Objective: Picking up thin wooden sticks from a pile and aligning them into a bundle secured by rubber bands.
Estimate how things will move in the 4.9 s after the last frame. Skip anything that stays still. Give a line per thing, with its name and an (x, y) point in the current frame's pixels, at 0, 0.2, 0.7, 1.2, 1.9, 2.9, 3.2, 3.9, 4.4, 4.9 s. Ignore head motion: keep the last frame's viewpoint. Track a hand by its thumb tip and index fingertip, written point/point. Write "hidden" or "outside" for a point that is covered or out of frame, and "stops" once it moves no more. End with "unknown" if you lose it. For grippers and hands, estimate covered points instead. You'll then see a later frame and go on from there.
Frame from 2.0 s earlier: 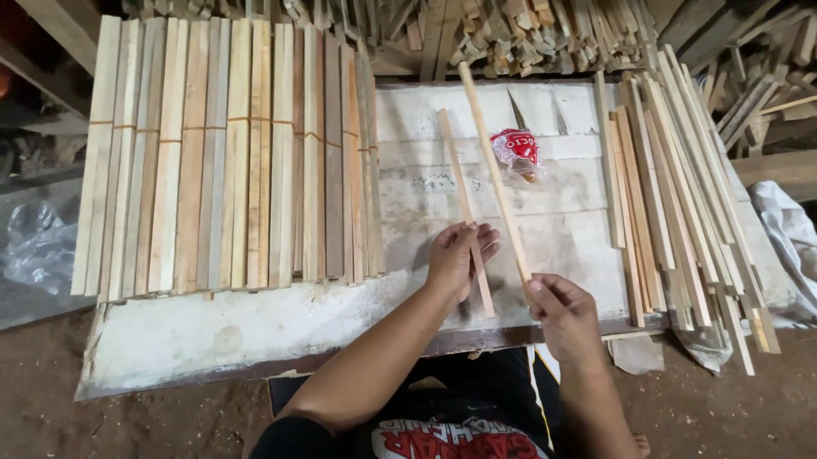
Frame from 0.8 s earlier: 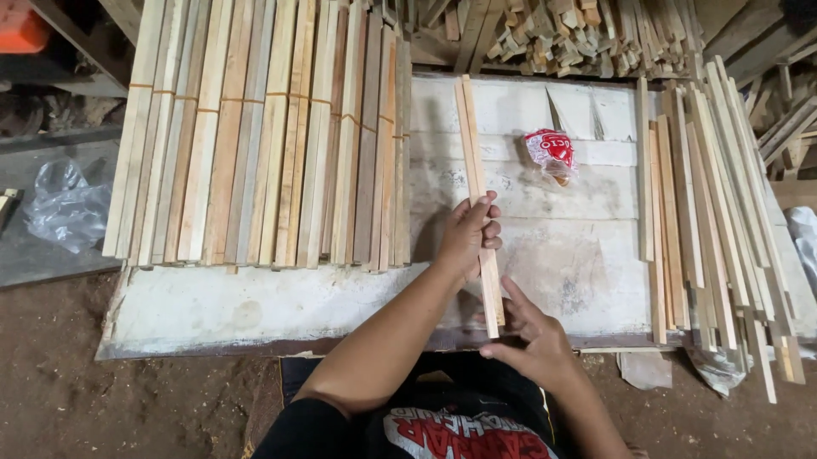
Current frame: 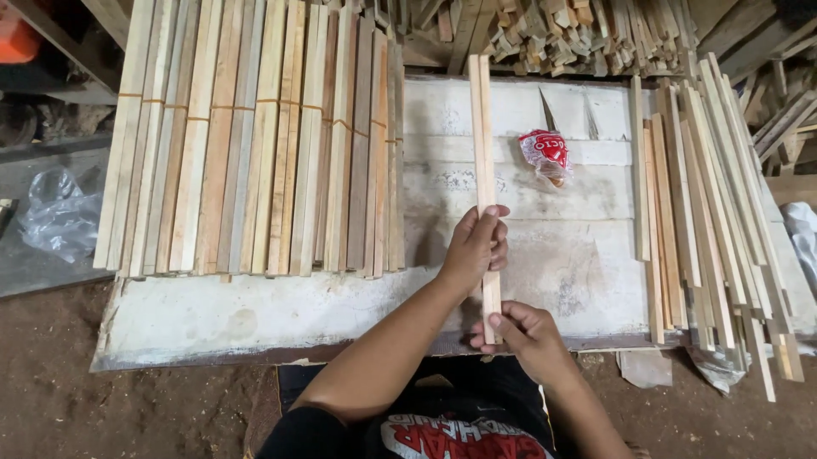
bundle of thin wooden sticks: (486, 198) (469, 227) (476, 239) (475, 242) (481, 245) (501, 263) (499, 277) (475, 246) (494, 253) (499, 255)
tan rubber band: hidden hidden hidden (556, 193) (517, 221) (568, 207) (581, 199) (505, 195) (523, 172) hidden
left hand: (494, 207)/(507, 215) (469, 194)/(480, 206) (482, 205)/(492, 217) (493, 210)/(490, 220) (504, 224)/(497, 229) (522, 248)/(522, 262) (524, 272)/(521, 283) (489, 216)/(493, 230) (509, 232)/(512, 246) (513, 242)/(514, 257)
right hand: (493, 318)/(485, 326) (490, 337)/(480, 339) (550, 174)/(552, 170) (574, 187)/(568, 193) (541, 210)/(534, 214) (574, 200)/(581, 202) (590, 190)/(594, 178) (561, 208)/(555, 194) (534, 142)/(581, 112) (522, 142)/(525, 138)

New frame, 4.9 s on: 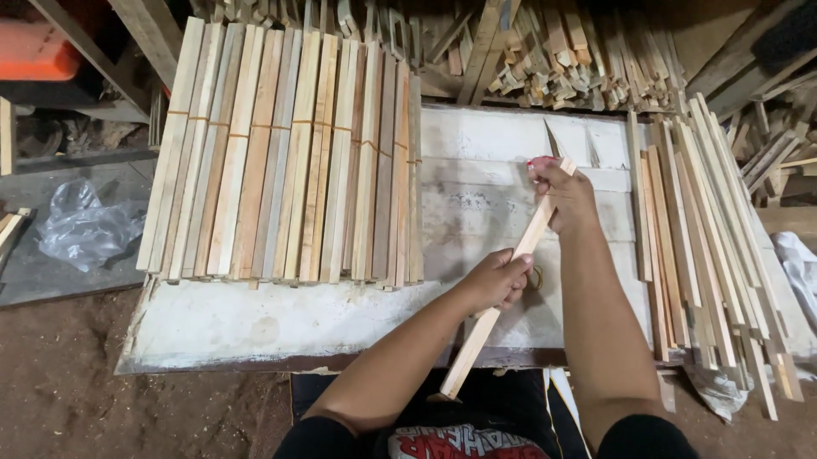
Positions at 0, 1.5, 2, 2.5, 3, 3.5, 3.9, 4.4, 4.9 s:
bundle of thin wooden sticks: (513, 270) (523, 238) (555, 222) (544, 210) (459, 203) (361, 166) (357, 166) (363, 161) (363, 161)
tan rubber band: hidden hidden (557, 217) (544, 211) (485, 187) (419, 161) (361, 138) stops
left hand: (528, 258)/(528, 272) (522, 251)/(524, 270) (530, 262)/(532, 280) (524, 255)/(525, 274) (432, 317)/(431, 345) (348, 280)/(367, 298) (350, 284)/(355, 291) (396, 307)/(397, 320) (519, 305)/(512, 314)
right hand: (536, 167)/(538, 163) (538, 176)/(525, 188) (613, 177)/(561, 171) (544, 204)/(549, 212) (467, 173)/(470, 173) (358, 138)/(381, 119) (337, 136)/(358, 101) (423, 174)/(429, 148) (655, 292)/(667, 296)

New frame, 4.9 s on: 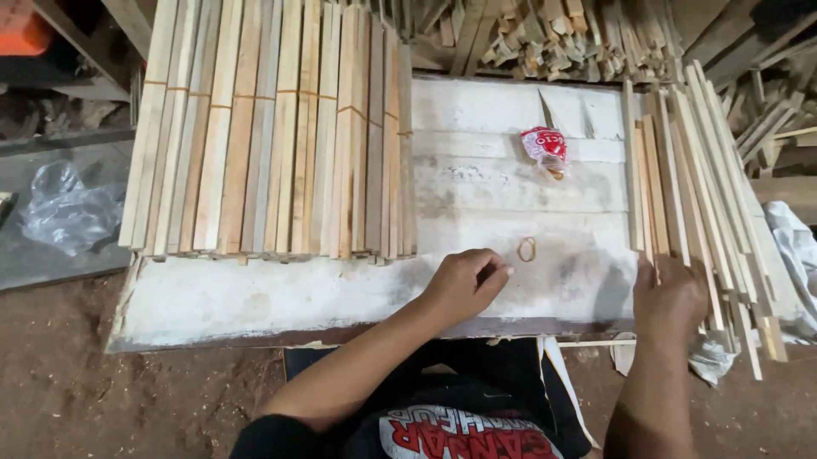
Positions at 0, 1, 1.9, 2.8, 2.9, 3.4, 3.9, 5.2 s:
bundle of thin wooden sticks: hidden (531, 170) (481, 200) (485, 183) (491, 178) (462, 198) (462, 200) (490, 225)
tan rubber band: (527, 249) (527, 249) (527, 249) (527, 249) (527, 249) (527, 249) (527, 249) (511, 242)
left hand: (509, 271)/(502, 281) (507, 229)/(503, 216) (493, 223)/(495, 226) (498, 221)/(489, 209) (502, 221)/(493, 209) (467, 199)/(475, 206) (466, 198)/(475, 204) (511, 244)/(500, 244)
right hand: (645, 257)/(656, 260) (532, 274)/(527, 277) (631, 292)/(636, 290) (494, 274)/(498, 261) (489, 273)/(493, 257) (472, 303)/(472, 278) (460, 333)/(481, 275) (511, 242)/(511, 242)

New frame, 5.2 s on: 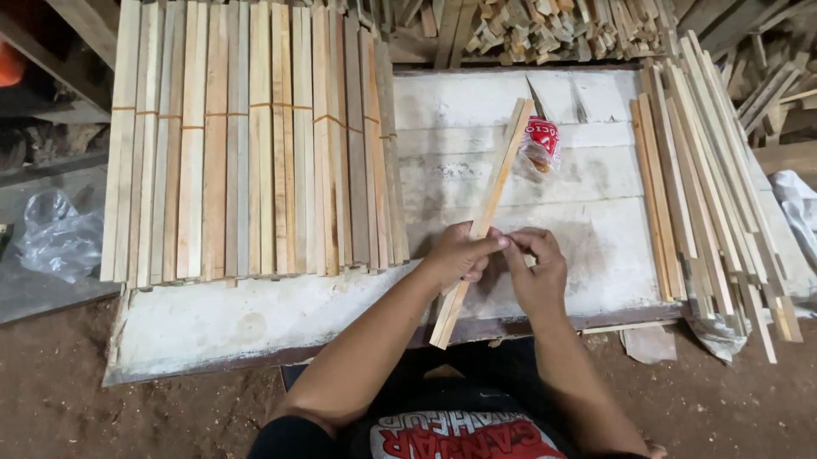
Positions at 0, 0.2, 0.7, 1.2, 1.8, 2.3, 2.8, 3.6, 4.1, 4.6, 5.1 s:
bundle of thin wooden sticks: (483, 223) (477, 220) (478, 229) (462, 298) (454, 300) (457, 273) (468, 274) (464, 270) (458, 257) (479, 248) (476, 241)
tan rubber band: (506, 238) (501, 241) (497, 249) (555, 202) (534, 199) (501, 212) (513, 186) hidden hidden hidden hidden
left hand: (505, 242)/(494, 242) (496, 238)/(490, 241) (494, 245)/(488, 254) (452, 309)/(449, 336) (440, 305)/(443, 338) (448, 284)/(453, 312) (459, 286)/(463, 309) (458, 279)/(466, 307) (456, 258)/(468, 284) (454, 299)/(461, 320) (457, 291)/(463, 313)
right hand: (506, 239)/(506, 239) (524, 234)/(523, 251) (521, 241)/(512, 218) (551, 197)/(551, 173) (546, 203)/(536, 197) (561, 215)/(587, 179) (532, 160)/(579, 136) (492, 165)/(470, 182) (469, 179)/(455, 195) (524, 137)/(502, 150) (499, 171)/(474, 183)

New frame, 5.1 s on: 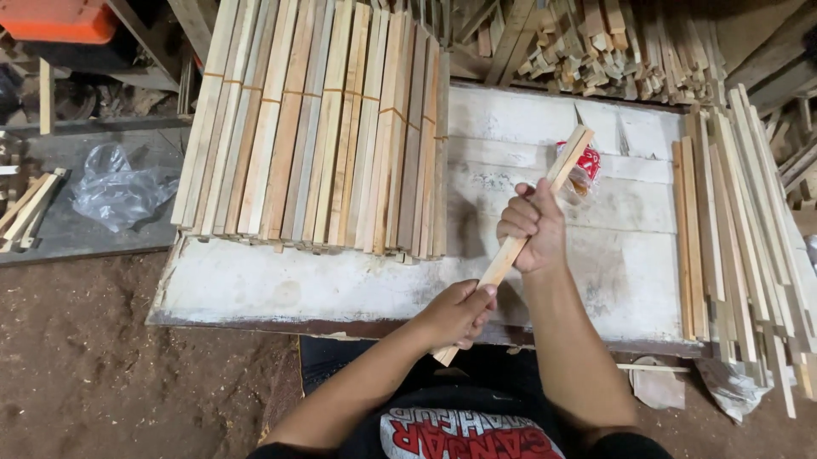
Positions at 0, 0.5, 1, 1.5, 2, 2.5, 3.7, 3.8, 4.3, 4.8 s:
bundle of thin wooden sticks: (514, 244) (501, 233) (499, 229) (416, 153) (190, 97) (195, 104) (213, 99) stops
bundle of thin wooden sticks: hidden hidden hidden hidden hidden hidden hidden hidden (530, 186) (512, 205)
tan rubber band: hidden (502, 227) (504, 218) (418, 149) (196, 65) (203, 73) (218, 77) stops
left hand: (490, 288)/(493, 311) (479, 283)/(484, 304) (475, 283)/(482, 304) (382, 282)/(392, 300) (165, 227)/(162, 237) (160, 219)/(153, 217) (581, 275)/(577, 274) (577, 279)/(574, 279) (551, 224)/(544, 213) (521, 225)/(519, 225)
right hand: (546, 181)/(521, 188) (494, 230)/(503, 235) (493, 224)/(486, 215) (420, 104)/(429, 112) (201, 38)/(223, 22) (213, 46)/(208, 45) (707, 295)/(708, 301) (706, 295)/(708, 296) (563, 303)/(567, 297) (684, 314)/(696, 311)

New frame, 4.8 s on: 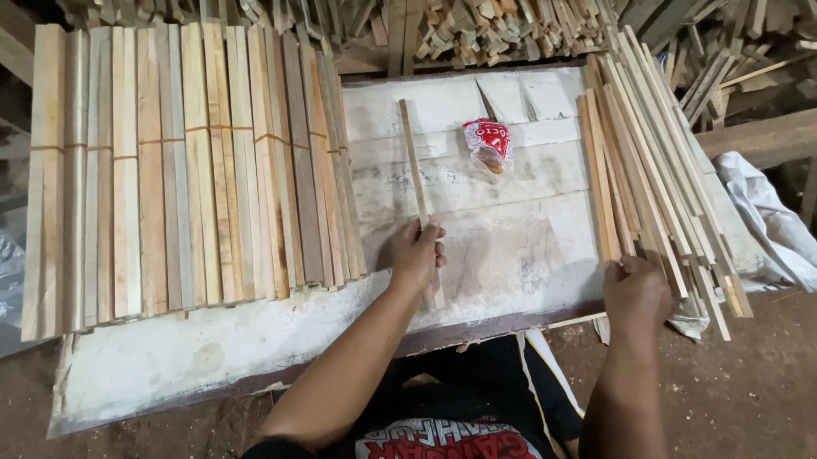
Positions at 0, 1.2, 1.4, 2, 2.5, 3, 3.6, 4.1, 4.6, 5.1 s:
bundle of thin wooden sticks: (421, 204) (424, 191) (412, 194) (414, 216) (415, 220) (416, 217) (421, 226) (419, 229) (424, 225) (426, 239)
tan rubber band: hidden hidden hidden hidden hidden hidden hidden (500, 163) (437, 207) (447, 215)
left hand: (434, 222)/(434, 221) (432, 220)/(434, 215) (424, 203)/(426, 199) (414, 200)/(422, 197) (414, 197)/(421, 198) (416, 202)/(431, 208) (420, 204)/(432, 215) (419, 204)/(431, 213) (438, 213)/(424, 214) (440, 230)/(440, 232)
right hand: (610, 266)/(621, 261) (435, 284)/(435, 275) (437, 300)/(436, 290) (449, 329)/(442, 310) (456, 349)/(455, 285) (447, 324)/(435, 313) (495, 160)/(489, 154) (507, 165)/(511, 169) (446, 205)/(444, 217) (476, 201)/(464, 193)

